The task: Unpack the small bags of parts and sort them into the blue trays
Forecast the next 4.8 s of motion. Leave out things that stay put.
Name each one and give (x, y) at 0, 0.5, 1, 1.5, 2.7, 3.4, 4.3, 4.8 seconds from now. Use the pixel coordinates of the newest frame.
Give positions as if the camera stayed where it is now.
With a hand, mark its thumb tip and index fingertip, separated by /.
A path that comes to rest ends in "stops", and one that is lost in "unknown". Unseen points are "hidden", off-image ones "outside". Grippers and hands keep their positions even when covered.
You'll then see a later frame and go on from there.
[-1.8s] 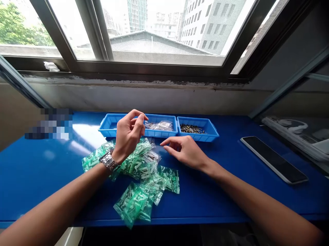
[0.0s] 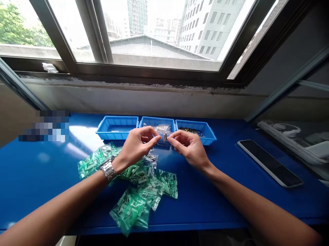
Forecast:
small clear bag of metal pins: (151, 160) (151, 160) (151, 160) (151, 160) (151, 160) (151, 160) (162, 138) (163, 141)
left hand: (164, 137)/(160, 142) (161, 137)/(163, 131) (161, 137)/(162, 133) (167, 138)/(157, 145) (159, 132)/(155, 144) (156, 128)/(153, 141) (161, 133)/(158, 131) (167, 140)/(162, 144)
right hand: (166, 139)/(168, 142) (172, 136)/(169, 130) (172, 137)/(169, 132) (169, 137)/(172, 145) (171, 136)/(173, 143) (158, 162)/(156, 158) (166, 140)/(171, 142) (166, 141)/(169, 146)

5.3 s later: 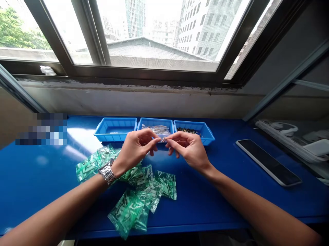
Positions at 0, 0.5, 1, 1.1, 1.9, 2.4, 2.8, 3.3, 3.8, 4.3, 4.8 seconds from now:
left hand: (164, 140)/(160, 144) (159, 137)/(162, 130) (163, 139)/(158, 145) (163, 138)/(157, 146) (160, 138)/(162, 130) (161, 138)/(162, 131) (162, 138)/(158, 143) (159, 136)/(152, 149) (152, 127)/(150, 140) stops
right hand: (166, 140)/(165, 142) (170, 140)/(165, 129) (169, 138)/(168, 146) (168, 138)/(168, 147) (170, 138)/(166, 128) (171, 138)/(166, 130) (168, 138)/(166, 142) (165, 143)/(165, 149) (161, 146)/(158, 149) (161, 158)/(158, 156) (162, 154)/(161, 157)

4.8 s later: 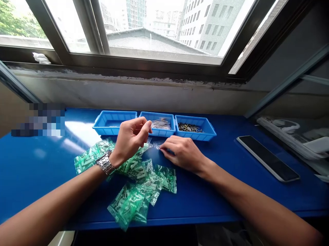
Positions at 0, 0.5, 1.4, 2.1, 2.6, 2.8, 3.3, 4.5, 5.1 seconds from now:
small clear bag of metal pins: (156, 147) (165, 134) (165, 127) (165, 137) (163, 135) (165, 126) (163, 140) hidden hidden
small clear bag of metal pins: hidden hidden hidden hidden hidden hidden hidden (158, 147) (158, 137)
left hand: (155, 122)/(150, 136) (166, 135)/(162, 137) (159, 132)/(162, 125) (165, 132)/(157, 138) (165, 131)/(158, 136) (163, 133)/(162, 127) (161, 127)/(156, 137) (150, 118)/(150, 127) (154, 123)/(153, 129)
right hand: (162, 148)/(161, 151) (173, 128)/(171, 131) (171, 134)/(167, 122) (169, 133)/(171, 142) (171, 132)/(166, 135) (171, 132)/(167, 124) (168, 135)/(170, 145) (158, 155)/(157, 142) (167, 134)/(164, 136)

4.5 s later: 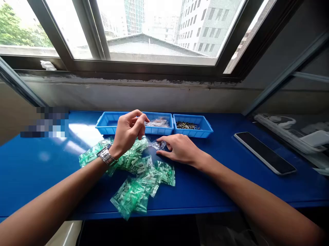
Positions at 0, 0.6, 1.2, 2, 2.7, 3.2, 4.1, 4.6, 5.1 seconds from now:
small clear bag of metal pins: (158, 145) (157, 134) (162, 132) (164, 128) (163, 129) (163, 131) (164, 129) hidden hidden
left hand: (148, 115)/(149, 124) (152, 121)/(152, 127) (164, 133)/(159, 137) (160, 131)/(161, 127) (161, 130)/(159, 132) (163, 128)/(155, 137) (146, 115)/(146, 131) (142, 112)/(144, 128) (144, 113)/(144, 129)
right hand: (157, 152)/(156, 140) (165, 132)/(163, 134) (165, 131)/(166, 133) (170, 130)/(165, 124) (169, 129)/(166, 131) (168, 129)/(167, 138) (169, 124)/(168, 134) (161, 136)/(156, 136) (161, 152)/(158, 146)

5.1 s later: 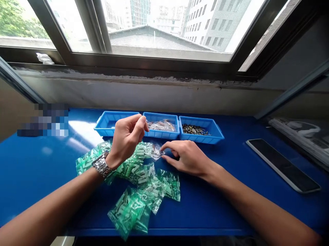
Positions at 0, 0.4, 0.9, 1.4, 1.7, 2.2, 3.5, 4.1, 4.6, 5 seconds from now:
small clear bag of metal pins: (157, 152) (159, 152) (167, 136) (168, 137) (168, 138) (168, 130) (168, 135) (167, 135) hidden hidden
left hand: (147, 117)/(147, 135) (147, 117)/(148, 135) (165, 134)/(164, 132) (172, 139)/(164, 144) (171, 136)/(164, 141) (163, 134)/(165, 131) (167, 134)/(163, 138) (162, 129)/(158, 139) (145, 114)/(148, 126) (139, 111)/(144, 123)
right hand: (164, 158)/(161, 152) (169, 155)/(168, 157) (175, 136)/(174, 139) (173, 137)/(173, 139) (173, 136)/(176, 143) (175, 135)/(171, 124) (173, 136)/(170, 140) (173, 134)/(172, 142) (159, 164)/(155, 150) (163, 151)/(160, 151)

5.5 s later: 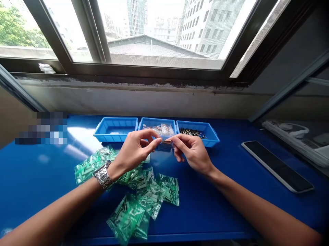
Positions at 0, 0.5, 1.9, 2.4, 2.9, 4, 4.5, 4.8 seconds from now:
small clear bag of metal pins: (164, 143) (164, 144) (165, 144) (165, 136) (169, 129) hidden hidden hidden
green bag of parts: (168, 189) (168, 189) (168, 189) (168, 189) (168, 189) (169, 191) (172, 172) (161, 149)
overlapping green bags of parts: (128, 218) (128, 218) (128, 218) (128, 218) (128, 218) (129, 212) (127, 198) (125, 198)
left hand: (166, 140)/(162, 143) (166, 140)/(160, 147) (166, 140)/(158, 146) (162, 139)/(163, 133) (147, 124)/(149, 136) outside (123, 221)/(136, 211) (151, 149)/(152, 141)
right hand: (171, 137)/(166, 143) (169, 139)/(168, 144) (170, 140)/(169, 149) (170, 142)/(167, 131) (172, 132)/(165, 133) (177, 210)/(169, 189) (183, 172)/(176, 171) (168, 146)/(167, 152)

